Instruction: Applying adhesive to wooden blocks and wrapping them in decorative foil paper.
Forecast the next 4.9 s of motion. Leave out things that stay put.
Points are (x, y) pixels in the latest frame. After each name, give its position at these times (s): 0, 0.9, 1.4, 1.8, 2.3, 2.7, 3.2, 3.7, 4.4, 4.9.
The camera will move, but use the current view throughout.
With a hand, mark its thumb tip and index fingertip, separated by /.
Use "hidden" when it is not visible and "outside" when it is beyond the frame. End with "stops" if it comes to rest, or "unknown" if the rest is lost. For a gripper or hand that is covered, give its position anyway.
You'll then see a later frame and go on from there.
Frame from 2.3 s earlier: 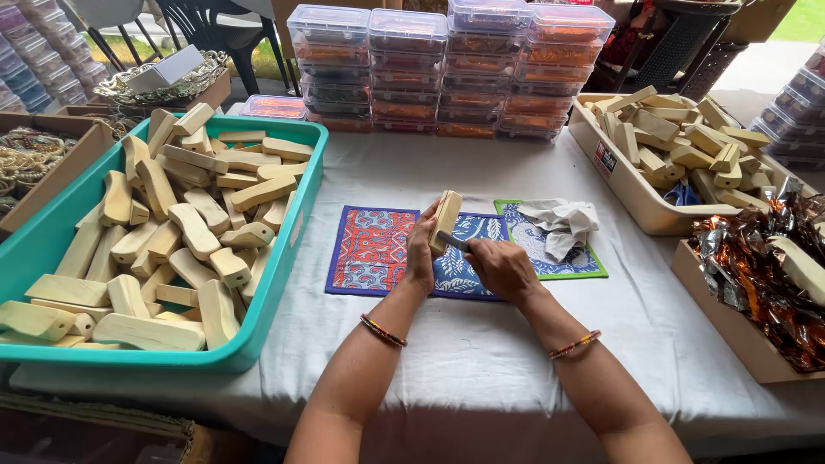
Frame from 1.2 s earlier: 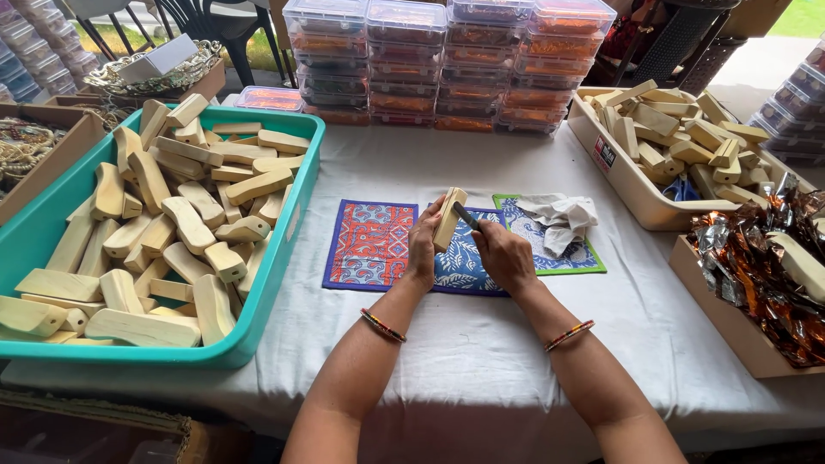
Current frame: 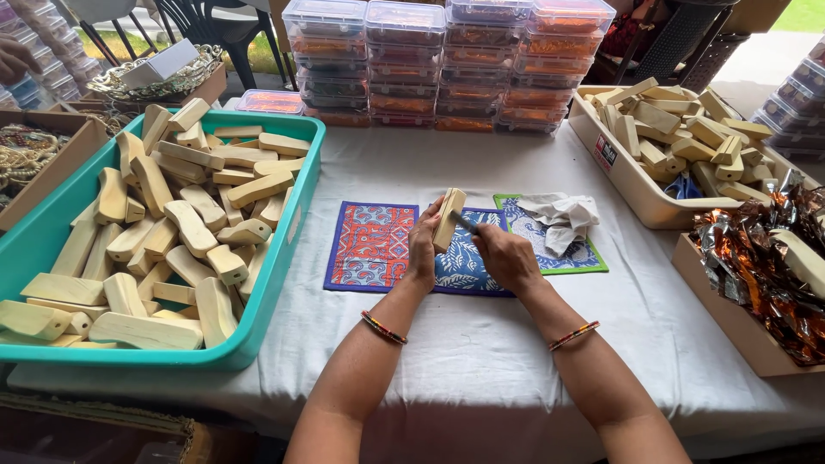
flat metal blade tool: (465, 223) (473, 218) (463, 224) (457, 233) (453, 238) (456, 236) (460, 233) (454, 241) (452, 243) (456, 236)
left hand: (436, 218)/(443, 197) (441, 217)/(449, 198) (427, 217)/(438, 202) (420, 212)/(431, 196) (431, 216)/(447, 203) (426, 217)/(442, 201) (429, 215)/(447, 204) (434, 217)/(453, 212) stops
right hand: (471, 236)/(478, 234) (479, 238)/(482, 243) (472, 240)/(481, 247) (465, 248)/(473, 240) (463, 250)/(472, 247) (465, 248)/(476, 244) (469, 245)/(476, 239) (463, 253)/(474, 245) (462, 257)/(471, 247) (468, 246)/(478, 245)

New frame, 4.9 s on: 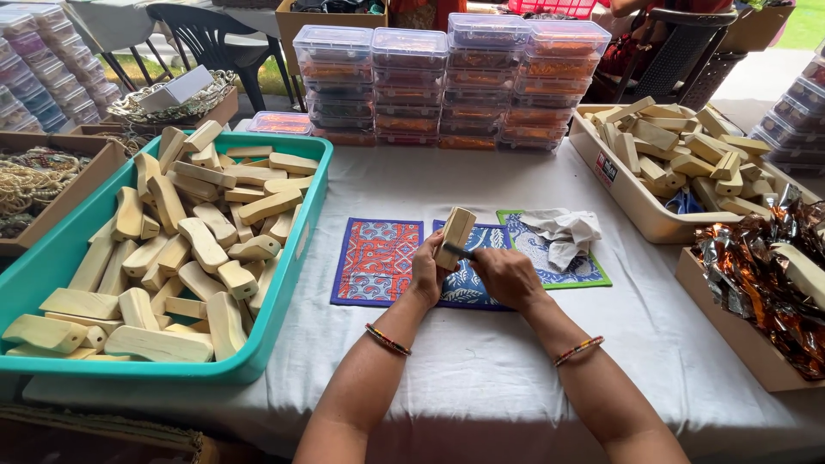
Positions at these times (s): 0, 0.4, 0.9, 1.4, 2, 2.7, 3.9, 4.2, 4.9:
flat metal blade tool: (459, 251) (464, 247) (460, 254) (456, 260) (481, 233) (480, 233) (461, 252) stops
right hand: (470, 261)/(480, 260) (472, 260)/(480, 256) (469, 266)/(478, 262) (466, 270)/(477, 265) (486, 245)/(493, 248) (485, 246)/(493, 250) (470, 265)/(478, 262) stops

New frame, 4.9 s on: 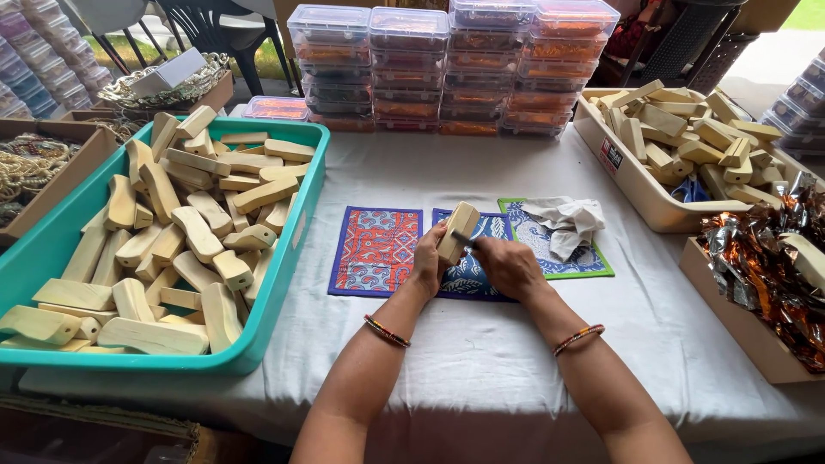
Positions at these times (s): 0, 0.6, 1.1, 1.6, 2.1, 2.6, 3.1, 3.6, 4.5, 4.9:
flat metal blade tool: (465, 241) (468, 235) (460, 243) (463, 239) (465, 239) (474, 225) (478, 216) (477, 222) (482, 225) (459, 240)
left hand: (442, 225)/(457, 217) (443, 228)/(456, 218) (445, 226)/(460, 215) (460, 244)/(426, 189) (467, 241)/(428, 190) (470, 243)/(432, 190) (446, 219)/(457, 220) (441, 222)/(455, 210) stops
right hand: (474, 252)/(481, 248) (475, 247)/(487, 249) (471, 255)/(482, 252) (473, 255)/(482, 255) (472, 247)/(481, 249) (479, 239)/(486, 241) (484, 231)/(492, 231) (483, 234)/(492, 237) (481, 232)/(491, 236) (468, 251)/(482, 250)

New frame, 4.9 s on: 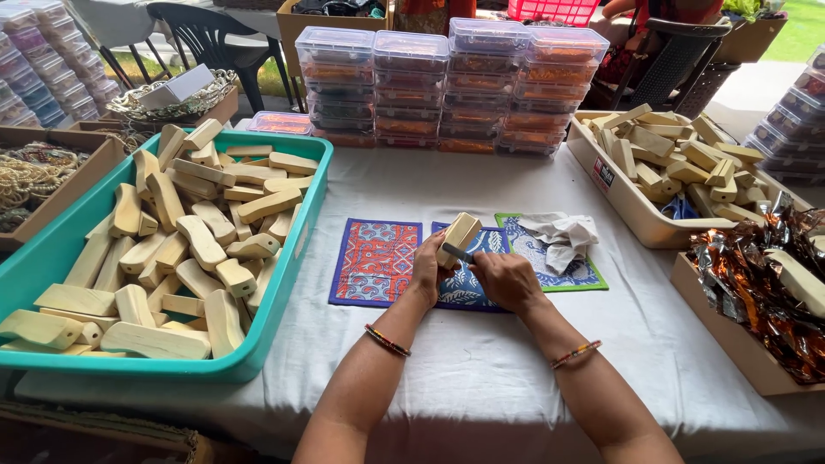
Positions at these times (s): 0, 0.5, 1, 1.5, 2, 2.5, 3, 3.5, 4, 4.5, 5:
flat metal blade tool: (459, 254) (465, 241) (478, 228) (476, 233) (473, 239) (465, 238) (478, 231) (481, 237) (482, 229) (461, 247) (469, 239)
left hand: (439, 234)/(454, 229) (441, 234)/(454, 229) (442, 234)/(455, 229) (430, 232)/(444, 226) (438, 234)/(453, 228) (465, 239)/(449, 220) (479, 257)/(449, 218) (474, 265)/(463, 234) (473, 247)/(466, 232) (431, 224)/(451, 218) (440, 231)/(459, 229)
right hand: (468, 265)/(481, 264) (472, 254)/(484, 257) (482, 242)/(491, 245) (482, 248)/(489, 250) (477, 253)/(486, 253) (473, 256)/(483, 253) (486, 245)/(496, 248) (490, 247)/(497, 249) (492, 243)/(498, 248) (472, 254)/(483, 253) (476, 248)/(490, 256)

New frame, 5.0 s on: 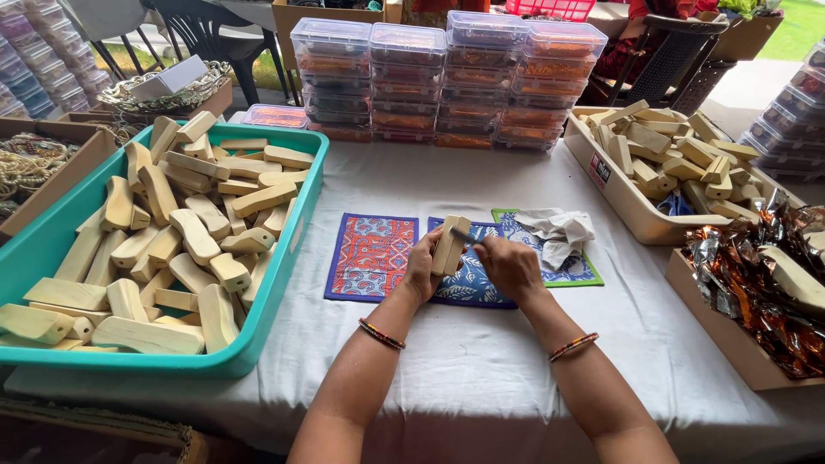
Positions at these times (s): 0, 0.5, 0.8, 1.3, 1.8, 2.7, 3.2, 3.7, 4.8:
pale wooden block: (450, 245) (453, 249) (451, 249) (447, 247) (450, 252) (450, 250) (436, 239) (439, 229) (458, 238)
flat metal blade tool: (467, 237) (466, 241) (464, 237) (463, 245) (464, 245) (464, 236) (449, 260) (461, 248) (471, 233)
left hand: (438, 228)/(456, 227) (444, 234)/(454, 215) (422, 220)/(451, 216) (411, 219)/(447, 216) (423, 222)/(451, 221) (425, 221)/(455, 221) (422, 228)/(428, 212) (428, 221)/(423, 215) (446, 233)/(458, 211)
right hand: (474, 246)/(488, 253) (473, 251)/(491, 259) (471, 248)/(492, 258) (473, 255)/(491, 265) (470, 257)/(481, 255) (472, 249)/(481, 246) (460, 268)/(471, 266) (467, 255)/(476, 254) (485, 236)/(494, 247)

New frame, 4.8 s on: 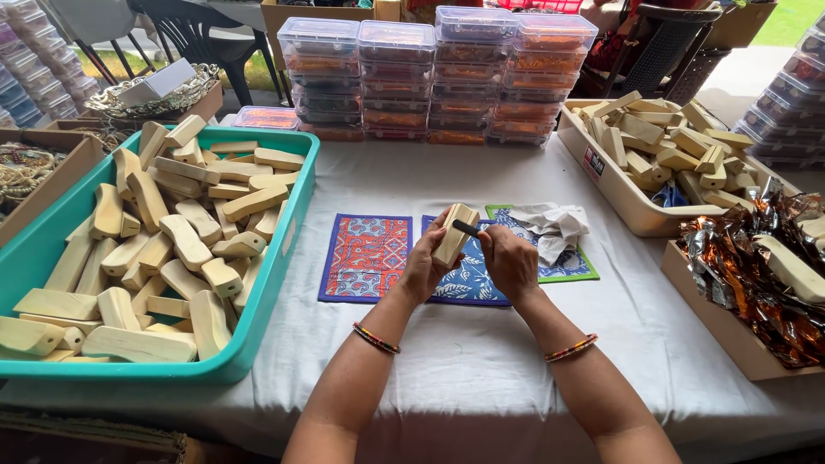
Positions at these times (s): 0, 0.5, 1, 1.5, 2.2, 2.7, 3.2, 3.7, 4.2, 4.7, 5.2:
flat metal blade tool: (467, 229) (472, 221) (472, 223) (465, 234) (464, 227) (463, 231) (462, 230) (459, 234) (462, 231) (461, 229) (453, 253)
left hand: (442, 229)/(453, 208) (446, 232)/(456, 210) (435, 229)/(450, 211) (437, 225)/(448, 211) (440, 231)/(450, 216) (436, 231)/(447, 218) (439, 232)/(448, 217) (425, 218)/(449, 216) (414, 219)/(446, 215) (421, 219)/(448, 215) (431, 225)/(445, 214)
right hand: (481, 231)/(490, 242) (482, 229)/(494, 240) (481, 229)/(498, 243) (476, 240)/(491, 251) (475, 235)/(489, 246) (472, 240)/(487, 245) (472, 238)/(485, 245) (468, 242)/(480, 245) (470, 240)/(483, 246) (467, 240)/(481, 246) (460, 262)/(476, 262)

